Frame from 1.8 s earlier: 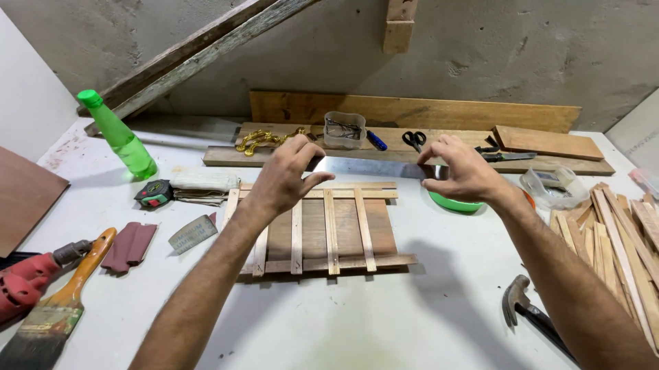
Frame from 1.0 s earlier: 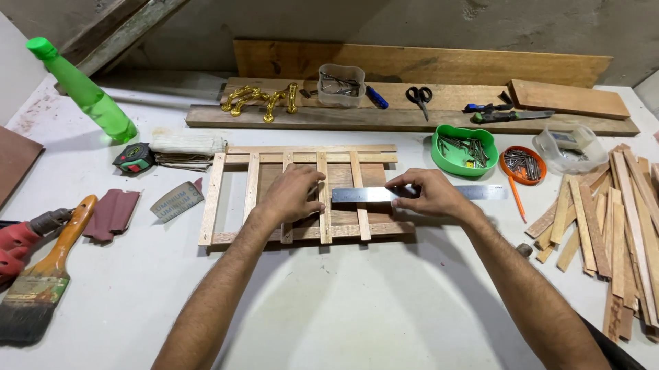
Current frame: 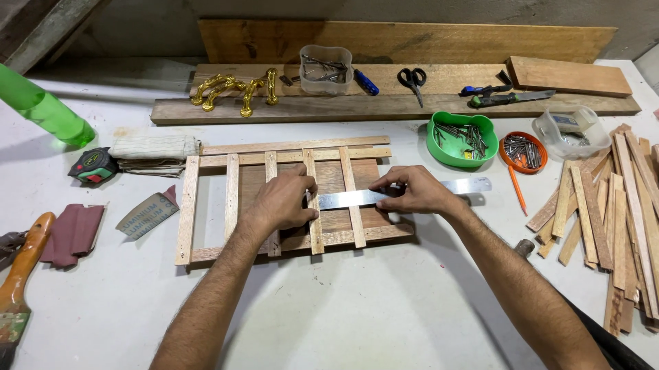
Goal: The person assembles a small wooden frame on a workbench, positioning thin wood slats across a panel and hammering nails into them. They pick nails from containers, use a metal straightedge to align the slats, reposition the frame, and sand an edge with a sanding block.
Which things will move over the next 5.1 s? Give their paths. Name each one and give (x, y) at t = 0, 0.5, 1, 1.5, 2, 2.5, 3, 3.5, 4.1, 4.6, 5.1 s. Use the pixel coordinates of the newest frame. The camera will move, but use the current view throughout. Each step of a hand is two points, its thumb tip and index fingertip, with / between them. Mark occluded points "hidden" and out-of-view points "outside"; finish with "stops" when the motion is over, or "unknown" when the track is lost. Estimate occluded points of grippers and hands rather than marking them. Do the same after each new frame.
steel ruler: (405, 193) (401, 196) (438, 186) (437, 183) (440, 183) (400, 185) (395, 182) (395, 181) (393, 183) (393, 186) (475, 208)
left hand: (313, 218)/(308, 196) (315, 219)/(310, 198) (323, 211)/(314, 186) (348, 220)/(345, 176) (349, 222)/(346, 177) (309, 204)/(301, 179) (316, 202)/(308, 179) (318, 200)/(312, 178) (318, 199)/(311, 182) (318, 200)/(312, 181) (376, 183)/(374, 164)
right hand: (379, 206)/(371, 190) (360, 216)/(352, 197) (399, 193)/(394, 174) (397, 187)/(396, 169) (400, 183)/(399, 166) (368, 194)/(364, 177) (366, 195)/(360, 177) (368, 197)/(361, 178) (363, 197)/(358, 179) (362, 197)/(357, 179) (432, 201)/(430, 176)

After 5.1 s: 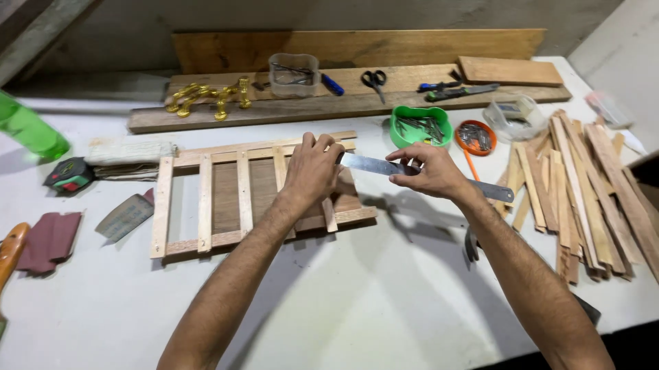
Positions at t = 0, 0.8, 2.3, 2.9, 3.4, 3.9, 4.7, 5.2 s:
steel ruler: (424, 176) (546, 234) (540, 230) stops
thin wooden slat: (327, 209) (327, 209) (314, 188) (315, 186) (314, 186) (310, 181) stops
left hand: (342, 170)/(339, 152) (474, 201)/(477, 186) (282, 204)/(266, 182) (285, 197)/(270, 175) (283, 197)/(269, 178) (297, 189)/(283, 175) (446, 149)/(445, 132) (463, 128)/(468, 116)
right hand: (392, 180)/(389, 159) (529, 233)/(534, 220) (309, 181)/(322, 162) (309, 187)/(319, 167) (308, 187)/(318, 167) (323, 173)/(340, 160) (504, 146)/(503, 141) (478, 140)/(479, 139)

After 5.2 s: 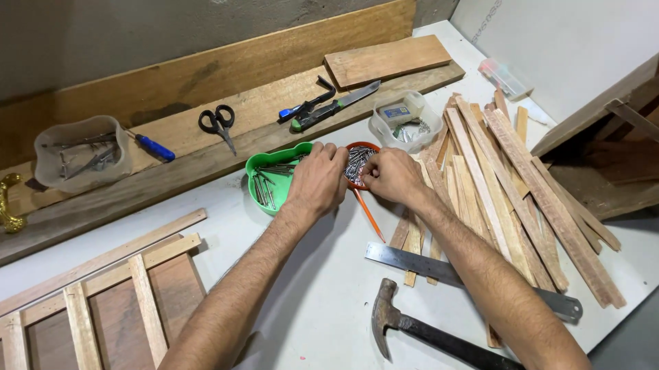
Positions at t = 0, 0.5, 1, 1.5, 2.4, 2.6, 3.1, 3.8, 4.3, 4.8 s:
claw hammer: (445, 341) (445, 341) (445, 341) (435, 338) (265, 321) (213, 305) (196, 274) (183, 270) (154, 289) (126, 275)
small nail: hidden hidden (386, 216) (376, 278) (81, 312) (28, 315) (102, 270) (123, 266) stops
left hand: (341, 176)/(341, 159) (339, 182)/(336, 170) (387, 229)/(382, 217) (379, 282)/(373, 272) (80, 318)/(89, 304) (30, 320)/(30, 305) (102, 272)/(100, 267) (127, 266)/(115, 268) (131, 267)/(113, 268) (128, 270)/(104, 264)
right hand: (368, 176)/(369, 173) (367, 174)/(370, 174) (388, 223)/(388, 213) (410, 356)/(413, 319) (204, 306)/(235, 304) (171, 300)/(189, 289) (162, 273)/(177, 263) (152, 268)/(170, 255) (119, 283)/(138, 269) (100, 265)/(119, 246)

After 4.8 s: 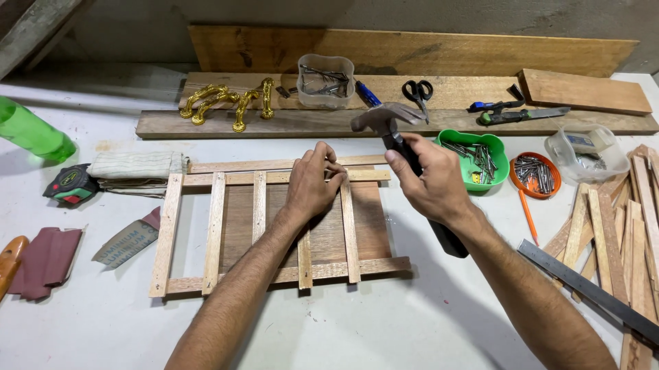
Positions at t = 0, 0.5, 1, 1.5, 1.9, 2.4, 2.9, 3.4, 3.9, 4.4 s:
claw hammer: (417, 170) (417, 179) (406, 197) (404, 203) (408, 203) (469, 236) (468, 243) stops
left hand: (342, 174)/(334, 162) (347, 182)/(337, 161) (350, 189)/(334, 157) (348, 187)/(335, 161) (348, 188)/(335, 159) (332, 180)/(330, 163) (303, 218)/(294, 206) (307, 233)/(296, 222) (308, 233)/(296, 222) (220, 220)/(206, 210)
right hand: (387, 156)/(389, 150) (383, 162)/(388, 158) (377, 180)/(380, 170) (371, 186)/(375, 176) (377, 185)/(382, 179) (438, 223)/(445, 207) (383, 224)/(387, 210) (343, 248)/(352, 224) (342, 249)/(352, 224) (269, 223)/(280, 198)

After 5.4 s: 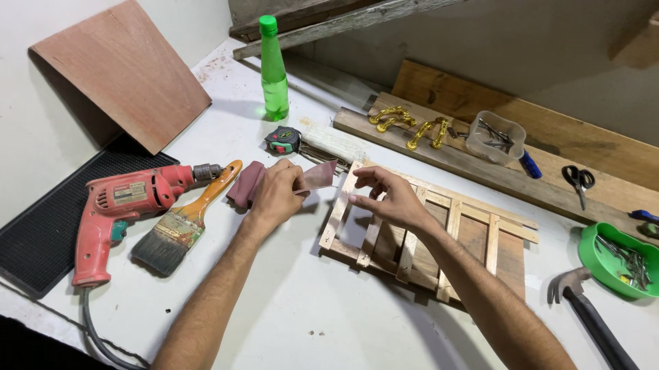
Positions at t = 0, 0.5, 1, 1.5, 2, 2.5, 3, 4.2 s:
thin wooden slat: (492, 252) (492, 252) (492, 252) (492, 252) (495, 273) (493, 268) (494, 272) (494, 274)
ladder-like wooden frame: (424, 231) (424, 231) (424, 231) (424, 231) (426, 248) stops
grey-backed sandpaper piece: (314, 177) (421, 206) (536, 265) (488, 295) (495, 264) (492, 258) (491, 282) (490, 287)
left hand: (304, 193)/(299, 188) (407, 221)/(407, 200) (529, 264)/(530, 247) (468, 291)/(478, 292) (477, 265)/(483, 266) (477, 262)/(480, 257) (471, 288)/(471, 281) (470, 294)/(468, 287)
right hand: (352, 203)/(354, 179) (431, 224)/(430, 195) (549, 279)/(548, 254) (496, 322)/(494, 302) (504, 290)/(498, 267) (501, 288)/(497, 262) (496, 311)/(494, 284) (502, 321)/(496, 291)

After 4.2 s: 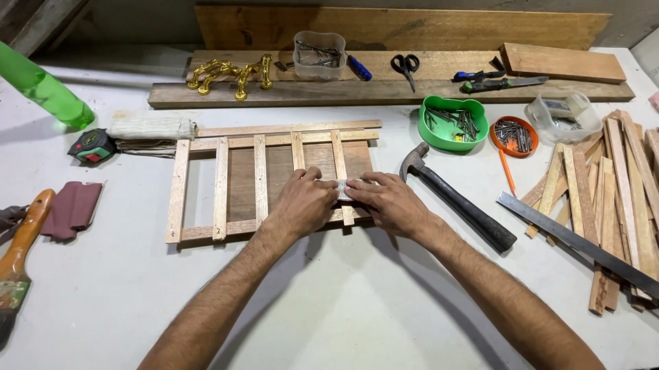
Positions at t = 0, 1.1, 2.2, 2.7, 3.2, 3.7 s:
grey-backed sandpaper piece: (341, 189) (340, 171) (510, 176) (513, 178) (506, 180) (497, 182)
left hand: (330, 203)/(328, 198) (331, 183)/(330, 181) (491, 167)/(488, 159) (496, 170)/(494, 158) (425, 149)/(423, 129) (292, 161)/(282, 146)
right hand: (363, 213)/(347, 190) (355, 194)/(346, 172) (520, 174)/(526, 158) (522, 176)/(529, 163) (463, 136)/(471, 122) (343, 161)/(351, 143)

